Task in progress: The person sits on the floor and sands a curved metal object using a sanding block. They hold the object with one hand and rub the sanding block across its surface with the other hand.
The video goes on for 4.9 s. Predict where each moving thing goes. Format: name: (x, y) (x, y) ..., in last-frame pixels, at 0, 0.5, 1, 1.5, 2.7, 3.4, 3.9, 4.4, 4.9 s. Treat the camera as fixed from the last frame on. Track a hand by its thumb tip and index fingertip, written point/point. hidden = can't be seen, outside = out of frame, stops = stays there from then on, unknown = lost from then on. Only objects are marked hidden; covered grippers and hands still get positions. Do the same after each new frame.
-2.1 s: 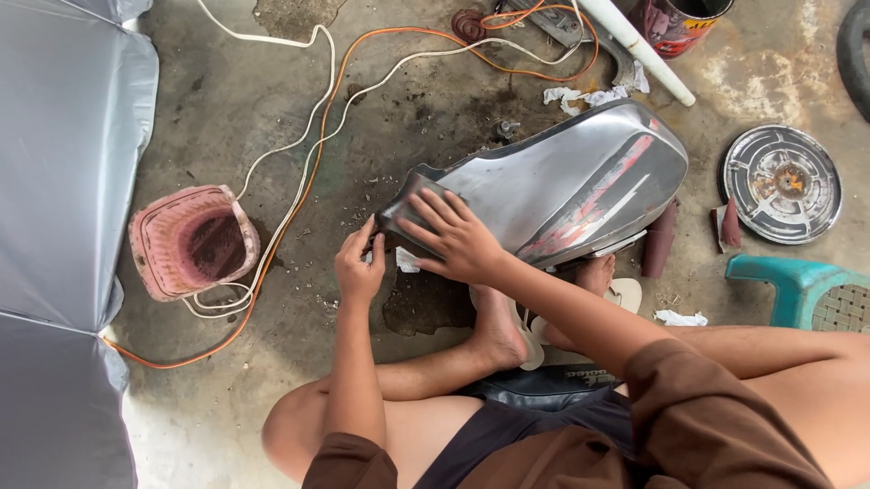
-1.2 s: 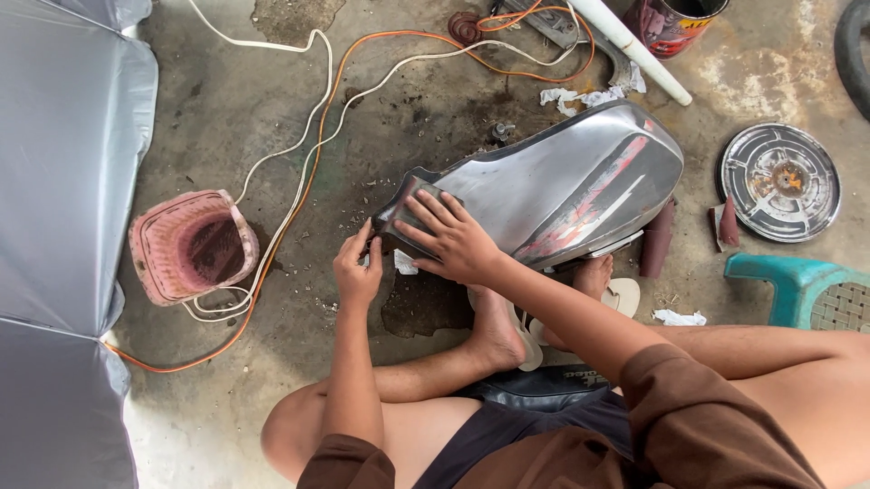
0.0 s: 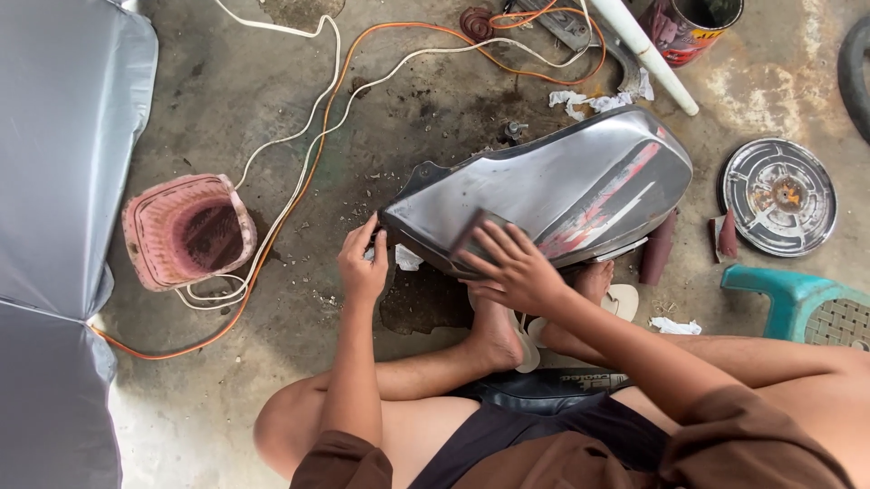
folded sandpaper pad: (483, 242) (467, 228) (464, 231) (538, 219) (518, 225) (529, 221) (536, 214) (623, 145) (615, 155)
right hand: (472, 294)/(460, 253) (452, 286)/(439, 240) (450, 283)/(442, 242) (491, 276)/(512, 218) (493, 282)/(498, 231) (501, 274)/(508, 221) (491, 268)/(510, 210) (566, 178)/(602, 131) (564, 192)/(588, 142)

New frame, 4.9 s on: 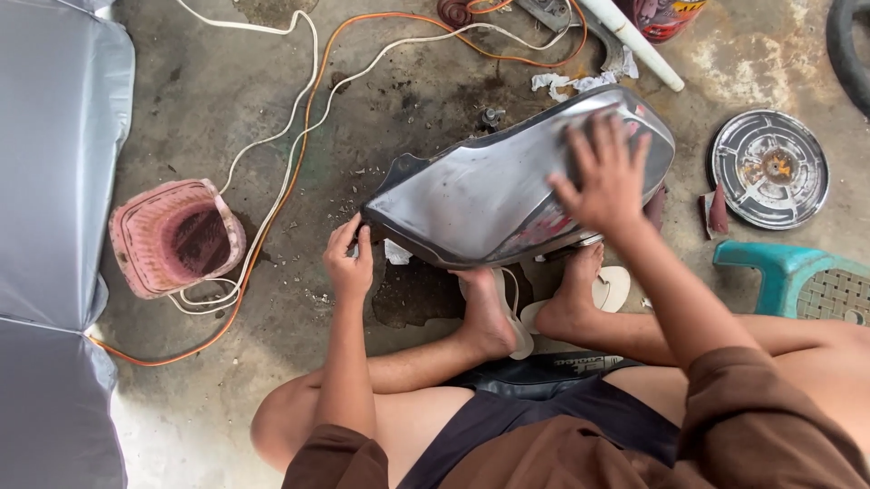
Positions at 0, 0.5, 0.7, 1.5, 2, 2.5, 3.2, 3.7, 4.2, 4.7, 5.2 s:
folded sandpaper pad: (595, 137) (474, 252) (550, 171) (584, 141) (478, 246) (565, 169) (559, 180) (614, 122) (513, 198) (486, 238) (578, 135)
right hand: (547, 177)/(568, 126) (452, 312)/(455, 256) (512, 219)/(529, 166) (542, 181)/(567, 130) (459, 295)/(466, 246) (510, 209)/(547, 154) (492, 233)/(544, 168) (562, 154)/(604, 109) (475, 235)/(496, 190) (449, 289)/(469, 233) (519, 165)/(571, 122)

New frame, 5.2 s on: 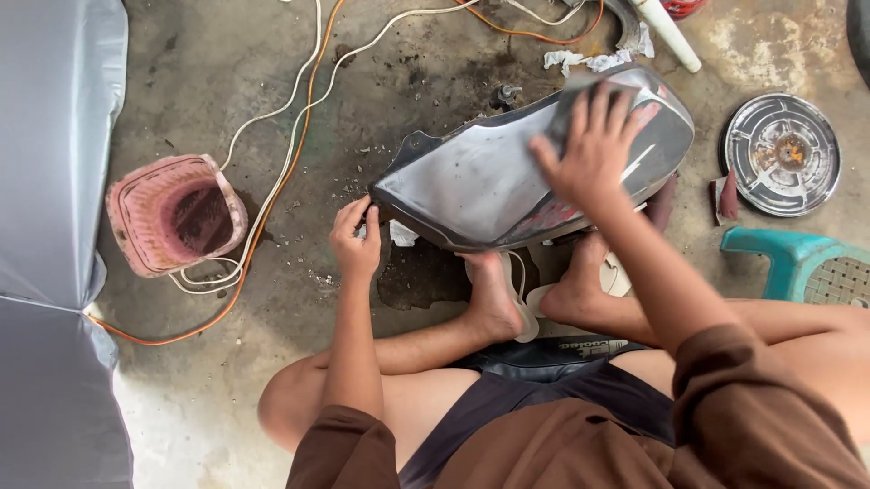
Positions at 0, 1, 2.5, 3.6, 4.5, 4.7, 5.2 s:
folded sandpaper pad: (593, 106) (506, 204) (507, 204) (541, 159) (506, 201) (584, 121) (501, 207)
right hand: (530, 137)/(585, 92) (464, 248)/(494, 192) (470, 249)/(494, 192) (488, 197)/(532, 146) (465, 248)/(495, 192) (528, 160)/(575, 108) (457, 257)/(490, 200)

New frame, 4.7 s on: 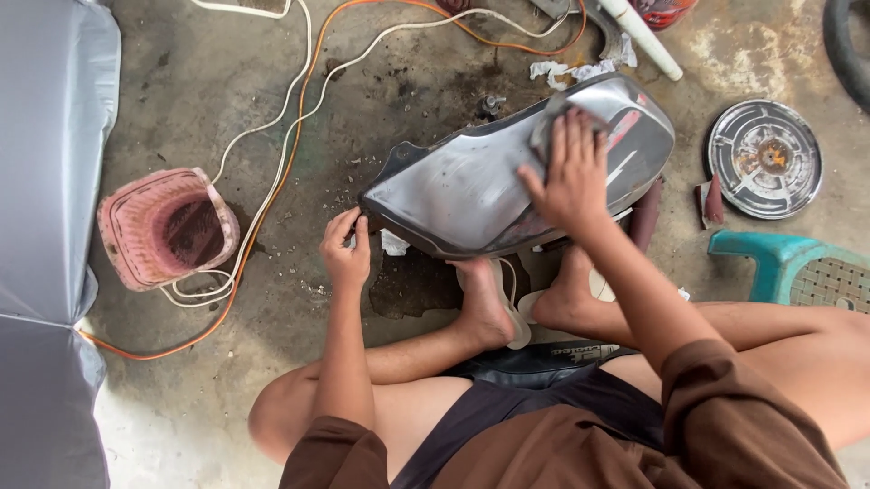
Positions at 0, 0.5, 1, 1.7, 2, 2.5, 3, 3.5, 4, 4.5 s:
folded sandpaper pad: (568, 130) (491, 215) (565, 129) (594, 103) (493, 217) (546, 153) (600, 104) (513, 183) (501, 205) (595, 110)
right hand: (516, 169)/(559, 118) (449, 265)/(480, 208) (506, 163)/(554, 115) (530, 134)/(582, 93) (449, 268)/(480, 213) (491, 186)/(536, 139) (538, 138)/(589, 94) (472, 227)/(499, 172) (453, 248)/(487, 197) (528, 147)/(577, 109)

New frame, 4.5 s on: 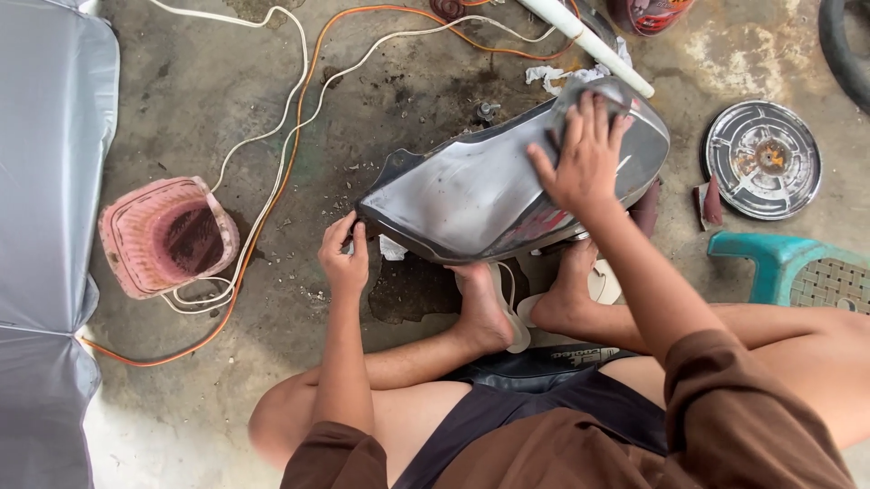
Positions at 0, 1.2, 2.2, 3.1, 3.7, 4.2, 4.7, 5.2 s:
folded sandpaper pad: (589, 111) (541, 160) (585, 105) (551, 127) (568, 111) (481, 237) (510, 171) (581, 99)
silver motorcycle fuel tank: (530, 171) (527, 175) (518, 174) (520, 173) (521, 174) (519, 177) stops
right hand: (523, 149)/(571, 110) (487, 197)/(522, 140) (530, 128)/(574, 90) (496, 166)/(542, 116) (516, 137)/(559, 99) (447, 277)/(468, 225) (462, 203)/(501, 159) (537, 113)/(578, 84)

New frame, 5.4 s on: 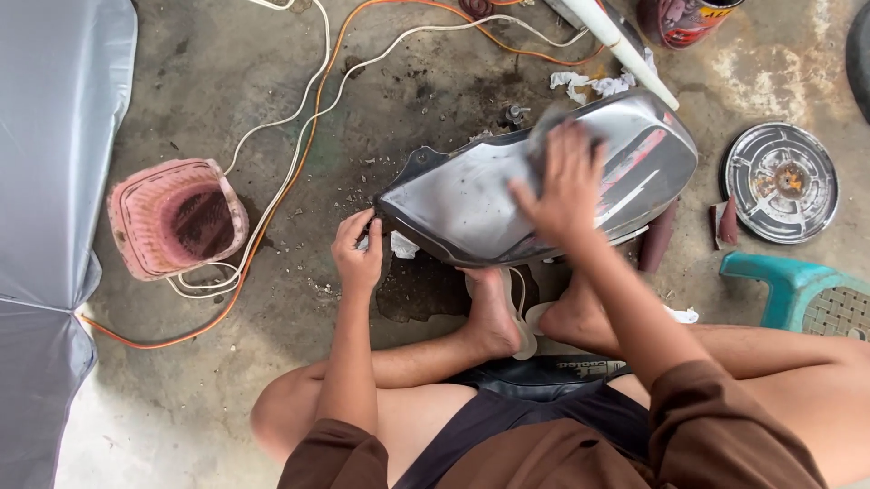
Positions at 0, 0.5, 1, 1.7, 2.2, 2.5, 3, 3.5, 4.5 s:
folded sandpaper pad: (564, 144) (630, 103) (538, 125) (516, 144) (529, 166) (531, 169) (517, 159) (553, 144) (592, 119)
silver motorcycle fuel tank: (549, 181) (553, 180) (574, 159) (574, 159) (574, 159) (574, 159) (574, 159) (554, 167) (554, 181)
left hand: (377, 219)/(374, 210) (376, 216)/(374, 208) (387, 214)/(368, 188) (547, 211)/(539, 176) (580, 189)/(574, 168) (578, 199)/(543, 161) (573, 200)/(538, 145) (629, 175)/(579, 116) (662, 150)/(618, 96)
right hand: (507, 179)/(552, 128) (567, 135)/(620, 87) (476, 215)/(504, 132) (486, 172)/(491, 181) (517, 109)/(494, 125) (531, 114)/(513, 126) (642, 17)/(606, 42) (624, 59)/(598, 91) (623, 61)/(591, 103)

